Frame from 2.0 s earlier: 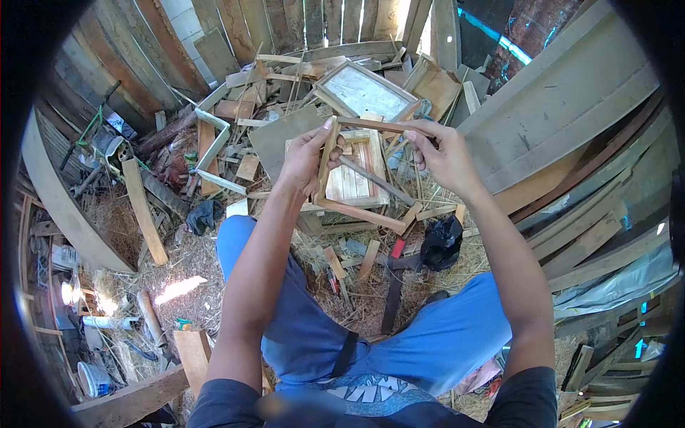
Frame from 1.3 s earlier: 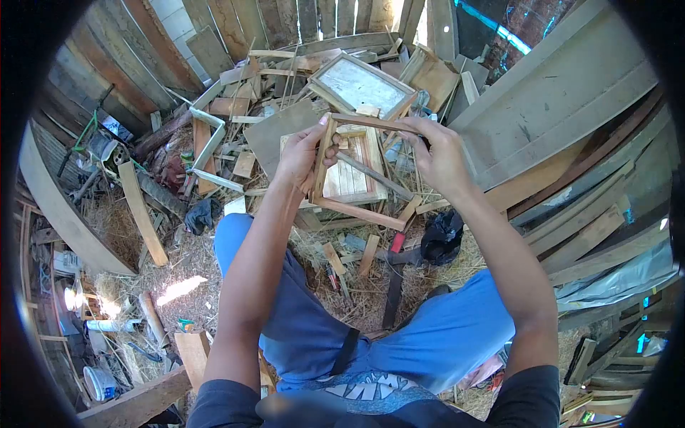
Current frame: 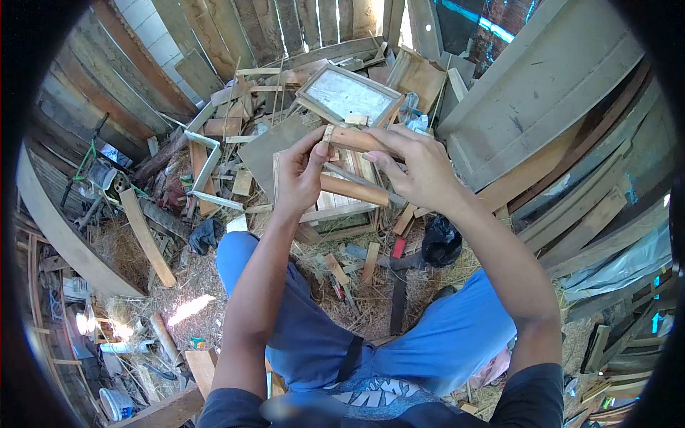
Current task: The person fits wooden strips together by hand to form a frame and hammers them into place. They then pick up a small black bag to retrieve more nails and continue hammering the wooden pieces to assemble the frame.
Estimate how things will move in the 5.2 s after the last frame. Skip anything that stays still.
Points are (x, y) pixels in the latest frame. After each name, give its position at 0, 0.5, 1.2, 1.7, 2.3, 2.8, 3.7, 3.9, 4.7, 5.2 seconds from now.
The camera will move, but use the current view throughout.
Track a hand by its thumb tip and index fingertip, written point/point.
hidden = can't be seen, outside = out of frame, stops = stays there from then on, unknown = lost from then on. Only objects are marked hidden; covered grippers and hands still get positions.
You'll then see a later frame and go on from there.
three-sided frame of wooden strips: (324, 153) (324, 152) (347, 163) (344, 163) (331, 121) (332, 123) (337, 123) (339, 123) (340, 129) (348, 131)
left hand: (326, 142)/(331, 124) (325, 141)/(331, 127) (351, 170)/(346, 146) (352, 173)/(347, 143) (302, 136)/(301, 117) (277, 125)/(299, 121) (286, 125)/(305, 126) (287, 126)/(306, 126) (284, 128)/(312, 125) (292, 127)/(319, 127)
right hand: (374, 154)/(371, 130) (372, 155)/(371, 126) (377, 169)/(371, 141) (376, 169)/(373, 140) (377, 134)/(366, 135) (374, 135)/(363, 142) (375, 133)/(369, 145) (376, 133)/(370, 145) (391, 116)/(377, 131) (396, 117)/(381, 132)

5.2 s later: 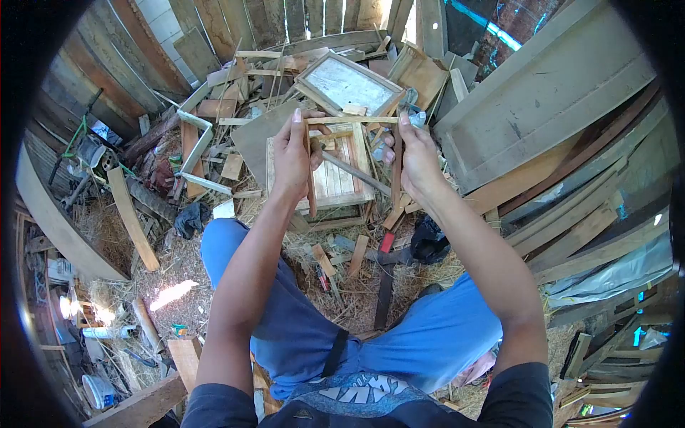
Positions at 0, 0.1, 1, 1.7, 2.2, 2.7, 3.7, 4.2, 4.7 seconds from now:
three-sided frame of wooden strips: (352, 120) (352, 120) (350, 119) (350, 129) (349, 129) (353, 122) (342, 148) (341, 146) (335, 143)
left hand: (295, 110)/(323, 112) (295, 110)/(323, 112) (293, 111)/(320, 111) (301, 122)/(316, 134) (302, 118)/(317, 131) (309, 111)/(321, 120) (344, 153)/(340, 131) stops
right hand: (403, 110)/(386, 124) (403, 110)/(386, 124) (402, 108)/(386, 123) (394, 113)/(386, 132) (392, 114)/(381, 133) (395, 114)/(380, 125) (360, 154)/(354, 126) (357, 152)/(357, 125) (368, 147)/(367, 125)

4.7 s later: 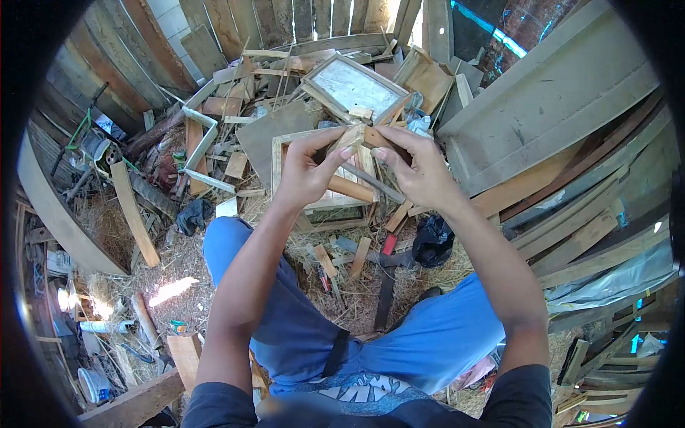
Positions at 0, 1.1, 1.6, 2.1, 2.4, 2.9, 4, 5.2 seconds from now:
three-sided frame of wooden strips: (345, 143) (341, 136) (338, 161) (343, 167) (344, 166) (344, 167) (343, 168) (347, 174)
small black plastic bag: (432, 242) (432, 242) (432, 242) (432, 242) (432, 242) (432, 242) (432, 242) (438, 229)
left hand: (350, 149)/(350, 128) (338, 147)/(336, 126) (342, 166)/(336, 150) (350, 173)/(347, 157) (353, 170)/(347, 159) (354, 169)/(347, 161) (352, 172)/(344, 158) (351, 172)/(349, 154)
right hand: (377, 149)/(376, 127) (374, 141)/(372, 119) (360, 183)/(359, 160) (357, 186)/(362, 171) (361, 186)/(363, 170) (358, 186)/(362, 179) (362, 190)/(363, 173) (436, 232)/(445, 221)

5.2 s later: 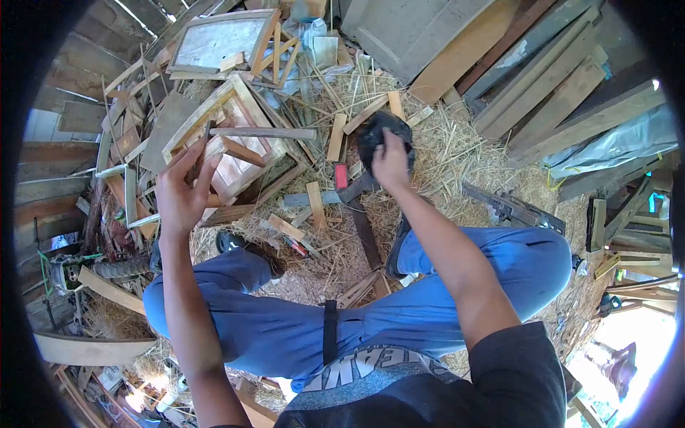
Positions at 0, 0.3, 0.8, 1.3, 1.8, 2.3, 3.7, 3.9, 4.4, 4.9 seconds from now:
three-sided frame of wooden strips: (213, 160) (210, 157) (212, 153) (209, 153) (210, 154) (211, 156) (203, 158) stops
small black plastic bag: (382, 139) (379, 140) (384, 145) (385, 147) (388, 150) (377, 158) stops
small metal nail: hidden hidden hidden hidden hidden hidden (252, 70) (221, 105) (203, 131) (206, 138)
right hand: (381, 143)/(387, 125) (370, 143)/(373, 122) (392, 146)/(393, 140) (382, 146)/(389, 142) (403, 145)/(396, 144) (417, 141)/(409, 140) (254, 72)/(254, 65) (221, 103)/(221, 95) (210, 127)/(204, 121) (214, 131)/(208, 126)

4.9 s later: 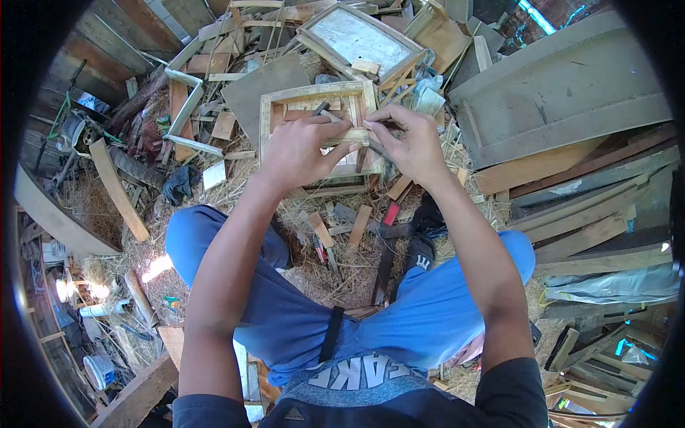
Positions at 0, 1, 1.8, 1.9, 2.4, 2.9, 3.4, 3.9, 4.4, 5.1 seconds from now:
hammer with wooden handle: (372, 144) (372, 144) (372, 144) (372, 144) (372, 144) (372, 144) (372, 144) (372, 144) (372, 144) (388, 121)
left hand: (351, 145)/(344, 125) (353, 146)/(345, 126) (350, 148)/(343, 128) (354, 147)/(346, 126) (348, 137)/(349, 119) (353, 134)/(357, 122) stops
right hand: (374, 125)/(371, 117) (374, 129)/(373, 123) (372, 149)/(364, 121) (367, 150)/(365, 122) (366, 150)/(365, 127) (366, 150)/(365, 126) (367, 150)/(365, 126) (367, 151)/(367, 128) (389, 133)/(392, 124) (415, 143)/(411, 154)

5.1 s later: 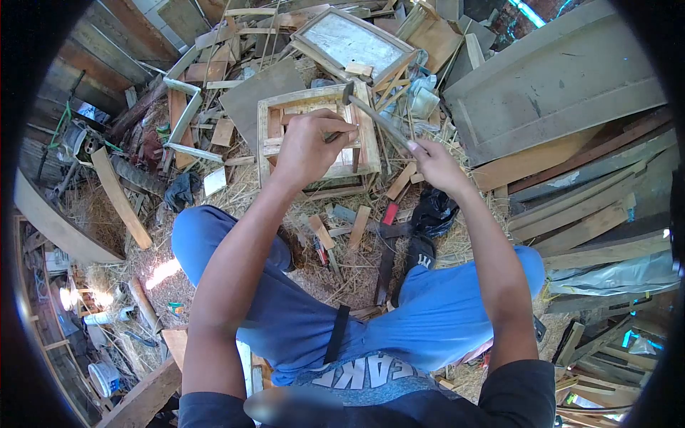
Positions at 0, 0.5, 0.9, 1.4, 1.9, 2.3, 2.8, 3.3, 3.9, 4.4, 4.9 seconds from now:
hammer with wooden handle: (381, 121) (415, 142) (416, 154) (419, 139) (411, 151) (420, 142) (410, 150) (411, 144) (405, 149) (413, 127) (412, 135)
left hand: (349, 133)/(351, 124) (351, 135)/(352, 127) (350, 135)/(352, 127) (352, 134)/(354, 126) (351, 136)/(352, 128) (353, 136)/(354, 127) (356, 149)/(354, 129) stops
right hand: (408, 140)/(405, 152) (463, 180)/(448, 161) (472, 194)/(451, 159) (479, 181)/(458, 147) (480, 181)/(457, 146) (478, 184)/(455, 149) (475, 185)/(451, 154) (474, 184)/(453, 152) (477, 181)/(453, 150) (476, 185)/(455, 148) (472, 189)/(453, 155)

